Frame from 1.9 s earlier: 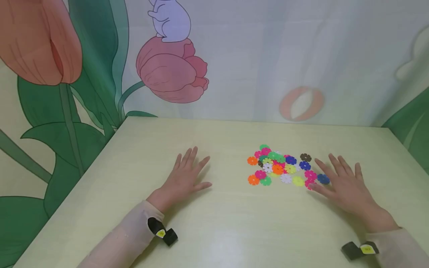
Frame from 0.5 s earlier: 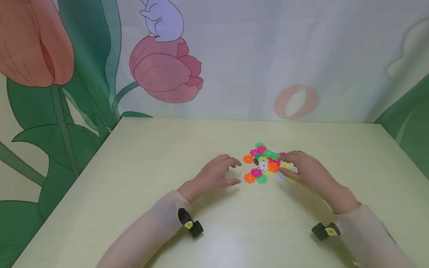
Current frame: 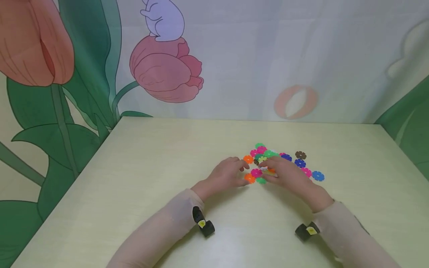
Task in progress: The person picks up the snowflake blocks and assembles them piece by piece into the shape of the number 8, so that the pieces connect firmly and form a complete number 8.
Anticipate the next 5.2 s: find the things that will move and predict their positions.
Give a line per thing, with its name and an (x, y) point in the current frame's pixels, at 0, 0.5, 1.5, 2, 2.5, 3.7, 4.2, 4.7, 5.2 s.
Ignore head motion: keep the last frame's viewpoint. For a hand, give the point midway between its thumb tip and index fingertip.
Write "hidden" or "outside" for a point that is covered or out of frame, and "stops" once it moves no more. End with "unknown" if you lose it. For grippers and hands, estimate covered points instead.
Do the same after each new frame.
orange snowflake block: (250, 178) (250, 178) (248, 176) (246, 170) (246, 169) (246, 172) (241, 169) stops
right hand: (257, 170) (252, 172) (256, 167) (256, 167) (254, 168) (251, 170) (256, 171) (257, 176) (256, 178)

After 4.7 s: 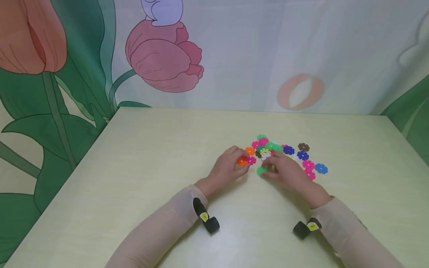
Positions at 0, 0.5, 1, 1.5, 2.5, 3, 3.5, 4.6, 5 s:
green snowflake block: (261, 171) (261, 173) (260, 170) (262, 165) (261, 163) (259, 163) (257, 168) (254, 165) (254, 165)
right hand: (258, 169) (257, 172) (257, 165) (258, 159) (255, 158) (255, 156) (254, 160) (272, 158) (272, 159)

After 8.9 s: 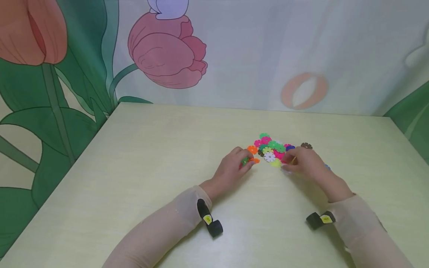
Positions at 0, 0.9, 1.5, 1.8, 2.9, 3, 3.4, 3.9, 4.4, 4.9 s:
green snowflake block: (245, 161) (246, 161) (247, 162) (249, 164) (247, 172) stops
white snowflake block: (286, 170) (282, 167) (270, 165) (267, 168) (262, 168) (261, 167) (258, 163) stops
left hand: (251, 160) (251, 160) (253, 162) (254, 164) stops
right hand: (277, 164) (277, 163) (267, 162) (265, 164) (260, 161) (260, 161) (270, 155) (280, 152) (281, 159) (281, 159)

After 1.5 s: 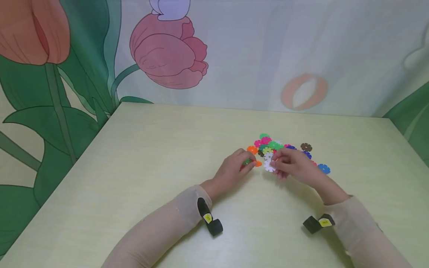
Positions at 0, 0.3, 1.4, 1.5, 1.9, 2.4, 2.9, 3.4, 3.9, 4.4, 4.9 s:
green snowflake block: (247, 162) (249, 164) (247, 172) (246, 171) (245, 170) stops
orange snowflake block: (258, 164) (259, 166) (252, 167) (252, 166) (249, 165) (248, 164) (249, 166) (249, 166) (248, 164) stops
white snowflake block: (269, 165) (267, 168) (262, 167) (261, 167) (258, 163) (257, 163) (258, 165) (258, 165) (257, 162) stops
pink snowflake block: (283, 158) (283, 158) (283, 158) (283, 158) (283, 158) (283, 158) (283, 158) (286, 159) (282, 160) (270, 161) (264, 163)
right hand: (267, 162) (264, 164) (259, 161) (260, 161) (270, 155) (280, 153) (281, 159) (281, 159) (277, 159) (268, 161) (263, 165)

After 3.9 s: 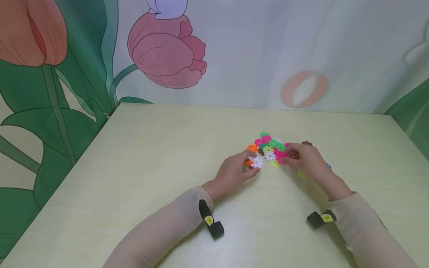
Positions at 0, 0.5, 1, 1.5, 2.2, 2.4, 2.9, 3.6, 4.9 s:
green snowflake block: (245, 168) (243, 167) (244, 167) (244, 167) (244, 177) (244, 180) hidden hidden hidden
white snowflake block: (257, 162) (255, 159) (255, 160) (255, 158) (253, 157) (248, 161) stops
pink snowflake block: (282, 159) (270, 160) (264, 162) (263, 160) (263, 158) (263, 161) (258, 161) stops
right hand: (277, 158) (268, 160) (263, 164) (261, 162) (261, 159) (259, 160) (260, 159) (272, 160) (272, 159)

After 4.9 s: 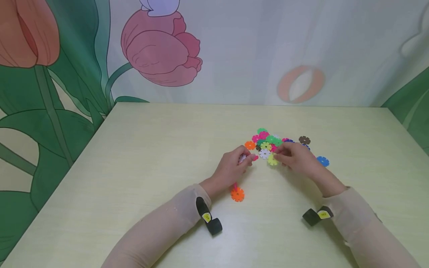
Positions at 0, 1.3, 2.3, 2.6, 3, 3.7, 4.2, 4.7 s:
pink snowflake block: (255, 158) (257, 161) (248, 157) (249, 160) (247, 159) stops
yellow snowflake block: (273, 159) (266, 159) (261, 158) (258, 158) (256, 157) stops
right hand: (270, 155) (263, 154) (258, 153) (258, 153) (266, 149) (262, 152) (274, 147) (275, 144)

